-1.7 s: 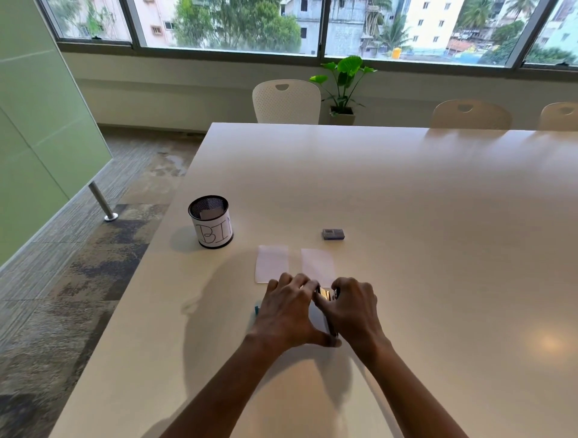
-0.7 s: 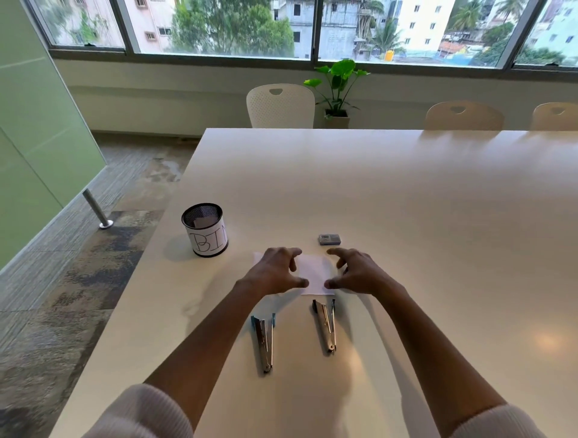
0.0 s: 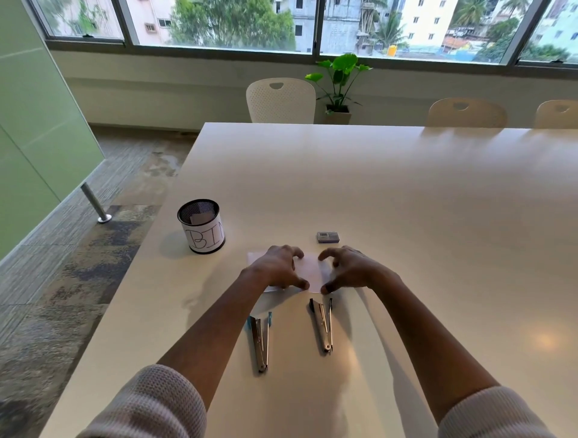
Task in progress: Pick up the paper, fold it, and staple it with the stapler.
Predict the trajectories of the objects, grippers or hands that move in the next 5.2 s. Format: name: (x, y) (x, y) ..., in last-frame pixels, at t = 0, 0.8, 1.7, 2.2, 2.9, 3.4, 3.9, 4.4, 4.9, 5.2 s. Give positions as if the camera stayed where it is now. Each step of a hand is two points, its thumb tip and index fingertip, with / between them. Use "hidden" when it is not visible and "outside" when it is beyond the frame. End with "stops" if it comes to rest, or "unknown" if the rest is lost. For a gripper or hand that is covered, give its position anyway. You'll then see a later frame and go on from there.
small white paper: (312, 273) (315, 268) (323, 258) (322, 265) (320, 284) (320, 288) (321, 289) (323, 290) (321, 274) (318, 272)
left hand: (308, 286)/(302, 253) (304, 280)/(303, 255) (305, 269)/(306, 216) (317, 268)/(316, 251) (313, 278)/(312, 257) (309, 278)/(311, 264) (309, 275)/(314, 268) (307, 275)/(311, 266) (302, 265)/(304, 253) (301, 261)/(302, 250)
right hand: (321, 291)/(318, 256) (324, 288)/(322, 263) (331, 253)/(328, 248) (330, 272)/(322, 263) (330, 274)/(327, 272) (328, 274)/(333, 262) (331, 272)/(331, 262) (331, 268)/(332, 261) (311, 288)/(317, 270) (308, 289)/(316, 270)

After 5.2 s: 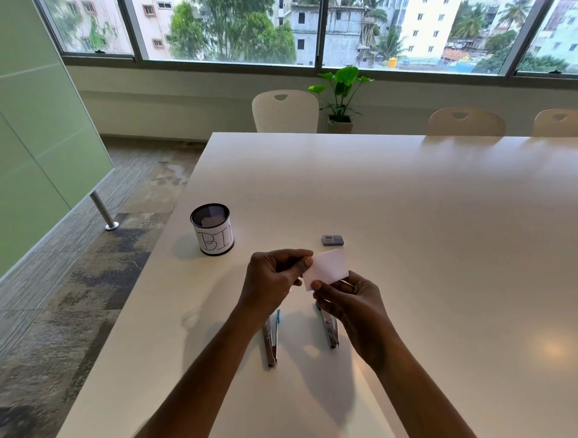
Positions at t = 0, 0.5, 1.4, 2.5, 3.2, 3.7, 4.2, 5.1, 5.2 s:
small white paper: (325, 268) (333, 263) (322, 265) (310, 267) (319, 269) (322, 274) (323, 273) (324, 272) (320, 268)
metal stapler with black tips: (329, 326) (329, 326) (329, 326) (321, 325) (328, 308) (331, 304) (332, 303) stops
left hand: (308, 259)/(309, 248) (317, 279)/(312, 263) (309, 273)/(307, 264) (295, 275)/(296, 266) (306, 278)/(306, 266) (309, 282)/(309, 270) (311, 282)/(311, 269) (311, 278)/(312, 266) (307, 276)/(308, 264)
right hand: (315, 285)/(322, 268) (323, 277)/(327, 263) (340, 276)/(345, 275) (311, 300)/(309, 294) (327, 277)/(309, 287) (329, 269)/(310, 280) (330, 270)/(312, 279) (331, 266)/(311, 278) (339, 265)/(315, 274)

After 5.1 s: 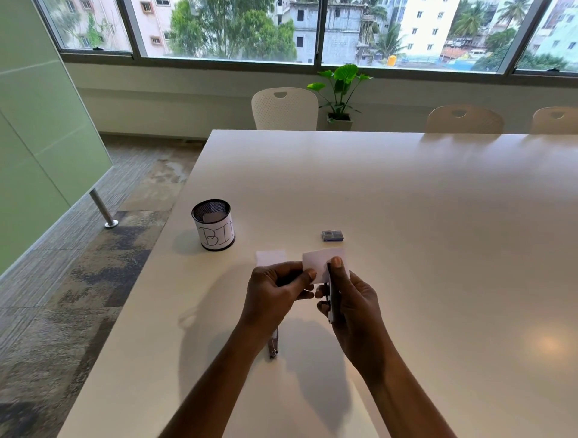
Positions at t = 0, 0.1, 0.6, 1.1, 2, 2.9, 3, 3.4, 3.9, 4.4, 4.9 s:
small white paper: (325, 266) (321, 262) (326, 264) (303, 256) (316, 265) (336, 256) (334, 251) (319, 250) (327, 253) (326, 255) (322, 256)
metal stapler with black tips: (333, 293) (335, 291) (336, 294) (348, 296) (334, 323) stops
left hand: (312, 272)/(313, 259) (308, 269)/(309, 257) (325, 271)/(319, 259) (302, 260)/(303, 255) (315, 266)/(317, 265) (335, 264)/(323, 253) (348, 268)/(339, 254) (314, 255)/(323, 248) (313, 259)/(317, 250) (315, 262)/(316, 251) (320, 263)/(319, 257)
right hand: (332, 259)/(312, 272) (339, 258)/(316, 267) (335, 263)/(319, 273) (329, 280)/(336, 297) (319, 285)/(326, 268) (333, 264)/(336, 260) (332, 271)/(333, 263) (335, 265)/(347, 246) (338, 259)/(328, 254) (334, 261)/(323, 253) (330, 267)/(321, 258)

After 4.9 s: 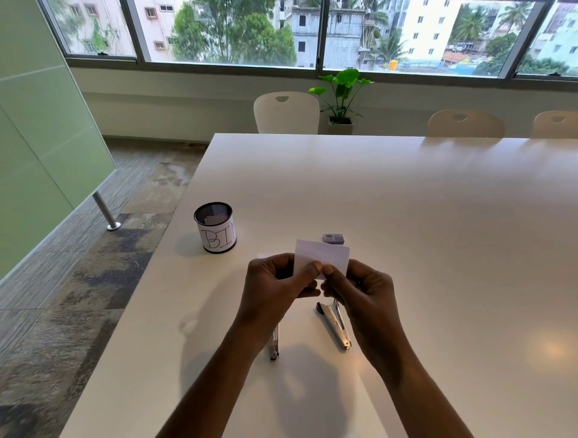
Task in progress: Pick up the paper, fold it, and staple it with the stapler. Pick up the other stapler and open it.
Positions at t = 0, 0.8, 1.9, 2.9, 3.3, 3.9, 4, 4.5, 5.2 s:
small white paper: (322, 258) (284, 203) (212, 214) hidden hidden hidden hidden hidden hidden
metal stapler with blue tips: (275, 343) (275, 343) (275, 343) (275, 343) (275, 343) (269, 320) (269, 320) (287, 278) (298, 283)
left hand: (320, 265)/(319, 259) (245, 264)/(244, 260) (244, 269)/(233, 258) (243, 273)/(235, 264) (248, 282)/(242, 267) stops
right hand: (329, 269)/(321, 260) (291, 208)/(287, 205) (224, 208)/(218, 206) (272, 227)/(270, 227) (305, 292)/(298, 294) (252, 316)/(275, 311) (255, 313)/(274, 313) (291, 256)/(269, 260) (302, 239)/(275, 258)

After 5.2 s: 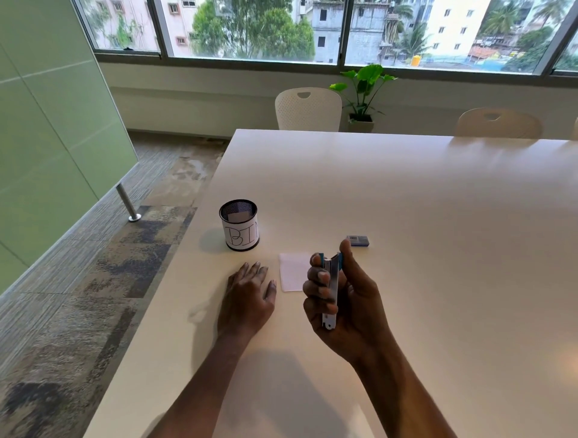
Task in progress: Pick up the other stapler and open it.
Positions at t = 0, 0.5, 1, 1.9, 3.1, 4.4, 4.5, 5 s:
metal stapler with blue tips: (331, 289) (335, 291) (340, 286) (338, 303) (322, 299) (320, 318) (320, 321) (321, 335)
left hand: (271, 282)/(263, 265) (272, 280)/(263, 264) (280, 261)/(288, 280) (337, 299)/(334, 279) (307, 283)/(312, 267) (294, 282)/(306, 269) (292, 284)/(305, 270) (299, 294)/(310, 282)
right hand: (338, 243)/(309, 263) (342, 243)/(311, 264) (359, 241)/(312, 254) (345, 282)/(323, 274) (350, 280)/(344, 274) (313, 281)/(301, 261) (310, 281)/(298, 265) (309, 301)/(306, 296)

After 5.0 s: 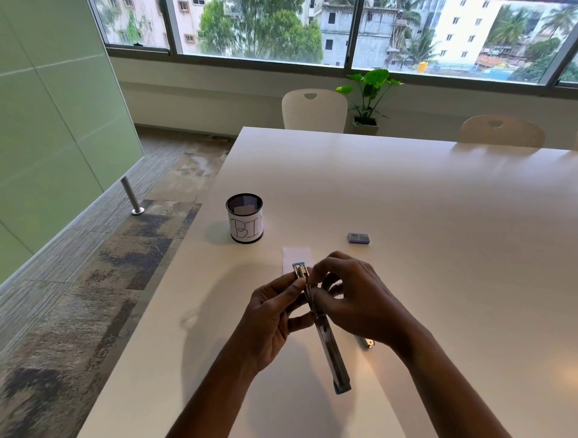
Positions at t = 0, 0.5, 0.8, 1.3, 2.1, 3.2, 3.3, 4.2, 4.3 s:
metal stapler with blue tips: (322, 321) (317, 318) (312, 316) (323, 320) (325, 330) (321, 335) (322, 335) (314, 295) (314, 296)
left hand: (301, 282)/(313, 271) (299, 280)/(311, 268) (293, 278)/(305, 269) (304, 281)/(317, 270) (306, 289)/(320, 282) (314, 289)/(326, 279) (318, 288)/(330, 279) (306, 301)/(310, 289) (303, 300)/(309, 288)
right hand: (311, 288)/(308, 283) (314, 294)/(303, 279) (315, 308)/(305, 298) (321, 278)/(306, 259) (318, 295)/(310, 282) (325, 273)/(322, 268) (322, 273)/(319, 269) (345, 283)/(344, 281) (344, 286)/(343, 286)

